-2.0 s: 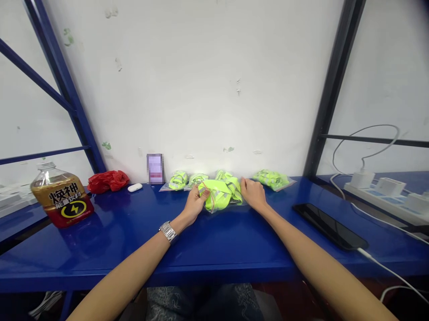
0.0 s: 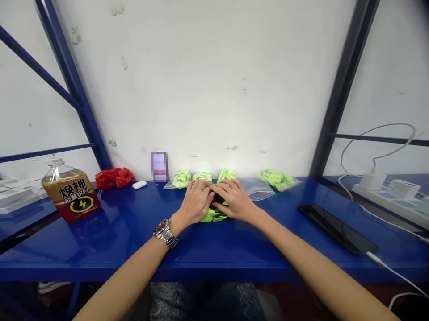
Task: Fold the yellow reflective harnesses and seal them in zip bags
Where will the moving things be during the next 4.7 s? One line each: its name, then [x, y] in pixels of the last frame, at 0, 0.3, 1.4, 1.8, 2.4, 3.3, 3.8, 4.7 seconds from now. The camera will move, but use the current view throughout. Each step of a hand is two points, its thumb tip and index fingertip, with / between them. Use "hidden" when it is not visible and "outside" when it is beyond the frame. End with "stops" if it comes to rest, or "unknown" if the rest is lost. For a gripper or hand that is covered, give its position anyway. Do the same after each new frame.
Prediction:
yellow reflective harness: [214, 208] [223, 200] [230, 185] [215, 195] [217, 199] [213, 196] stops
left hand: [214, 196]/[214, 192] [219, 202]/[218, 179] [194, 164]/[190, 161] [223, 171]/[223, 165] [219, 216]/[213, 202] [216, 215]/[210, 204] [218, 213]/[210, 203] [213, 211]/[207, 201]
right hand: [218, 202]/[210, 189] [225, 190]/[230, 185] [258, 207]/[247, 205] [226, 218]/[221, 201] [222, 206]/[226, 209] [225, 208]/[222, 202] [225, 208]/[220, 201] [223, 204]/[218, 195]

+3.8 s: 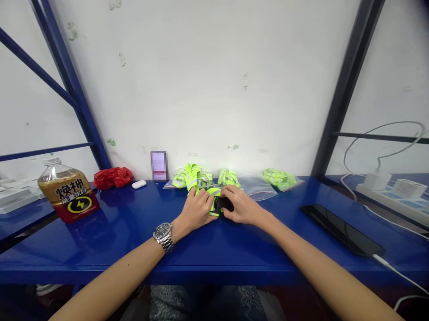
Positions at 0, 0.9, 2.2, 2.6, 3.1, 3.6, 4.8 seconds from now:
left hand: [219, 213]/[210, 203] [214, 211]/[208, 201] [209, 205]/[201, 198] [211, 206]/[201, 200] [211, 205]/[202, 202] [213, 205]/[206, 203] [210, 200]/[203, 200]
right hand: [225, 208]/[221, 201] [224, 205]/[219, 195] [232, 206]/[226, 187] [231, 207]/[226, 190] [231, 210]/[224, 184] [227, 213]/[225, 177] [222, 208]/[219, 190]

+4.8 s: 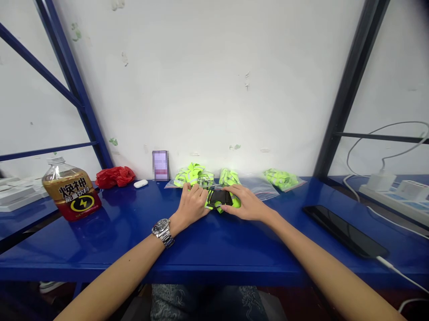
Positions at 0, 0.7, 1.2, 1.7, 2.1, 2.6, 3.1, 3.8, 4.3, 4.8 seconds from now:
left hand: [211, 200]/[205, 200] [215, 202]/[208, 200] [211, 198]/[204, 196] [213, 200]/[204, 197] [209, 198]/[201, 196] [210, 197]/[202, 196] [212, 202]/[203, 199] [211, 203]/[202, 200] [212, 203]/[203, 199] [219, 206]/[210, 204]
right hand: [224, 208]/[220, 190] [226, 203]/[223, 199] [226, 210]/[222, 188] [228, 208]/[225, 185] [239, 188]/[238, 176] [232, 217]/[228, 202] [227, 212]/[229, 196] [227, 212]/[230, 196] [227, 214]/[230, 190] [223, 211]/[233, 173]

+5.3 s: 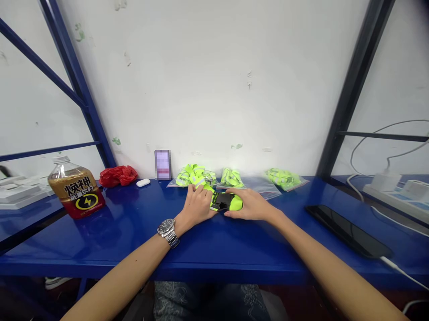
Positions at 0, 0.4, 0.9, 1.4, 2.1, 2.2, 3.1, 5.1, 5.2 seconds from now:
yellow reflective harness: [217, 197] [219, 196] [219, 194] [218, 184] [215, 182] [216, 182] [217, 185] [203, 195] [203, 196]
left hand: [218, 205]/[210, 201] [216, 203]/[208, 198] [215, 202]/[206, 196] [214, 189]/[205, 185] [207, 180]/[200, 177] [209, 180]/[203, 176] [230, 198]/[232, 197] unknown
right hand: [227, 215]/[225, 192] [231, 200]/[242, 203] [241, 198]/[236, 189] [223, 201]/[232, 194] [222, 198]/[214, 207] [219, 193]/[205, 200] [233, 184]/[233, 180] [225, 215]/[217, 216] [222, 215]/[216, 216]

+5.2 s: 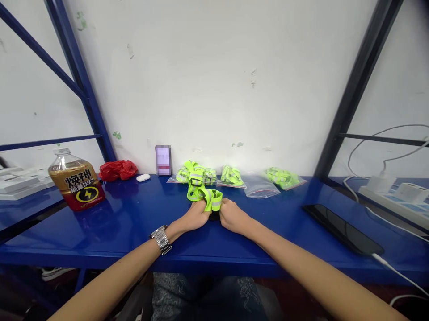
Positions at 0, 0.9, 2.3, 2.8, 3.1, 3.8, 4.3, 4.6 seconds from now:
yellow reflective harness: [203, 192] [209, 196] [224, 193] [225, 188] [226, 188] [227, 188] [224, 196] [223, 195]
left hand: [211, 209]/[209, 206] [218, 209]/[215, 204] [217, 216]/[220, 206] [222, 218]/[220, 207] [225, 218]/[221, 212] [211, 208]/[217, 206] [212, 203]/[211, 208] [214, 204]/[210, 205]
right hand: [221, 211]/[216, 212] [218, 217]/[219, 219] [214, 184]/[223, 168] [224, 231]/[218, 204] [225, 225]/[219, 211] [224, 210]/[221, 211] [222, 203]/[227, 209] [222, 202]/[231, 204]

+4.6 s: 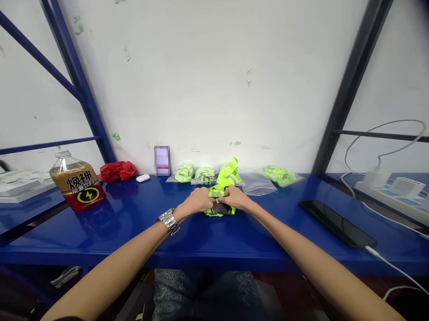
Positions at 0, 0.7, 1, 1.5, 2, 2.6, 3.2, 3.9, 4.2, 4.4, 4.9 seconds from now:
left hand: [212, 202]/[209, 204] [223, 221]/[221, 201] [220, 218]/[220, 203] [219, 217]/[219, 204] [213, 208]/[216, 204] [213, 202]/[216, 196] [215, 198]/[213, 199] [216, 209]/[216, 202] [212, 205]/[211, 203] [213, 200]/[211, 200] [214, 195]/[213, 193]
right hand: [221, 200]/[229, 202] [217, 198]/[223, 203] [219, 203]/[218, 198] [223, 212]/[215, 205] [221, 207]/[217, 200] [219, 203]/[218, 201] [216, 218]/[218, 201] [220, 202]/[218, 193] [219, 199]/[218, 199] [219, 194]/[220, 200] [221, 192]/[221, 191]

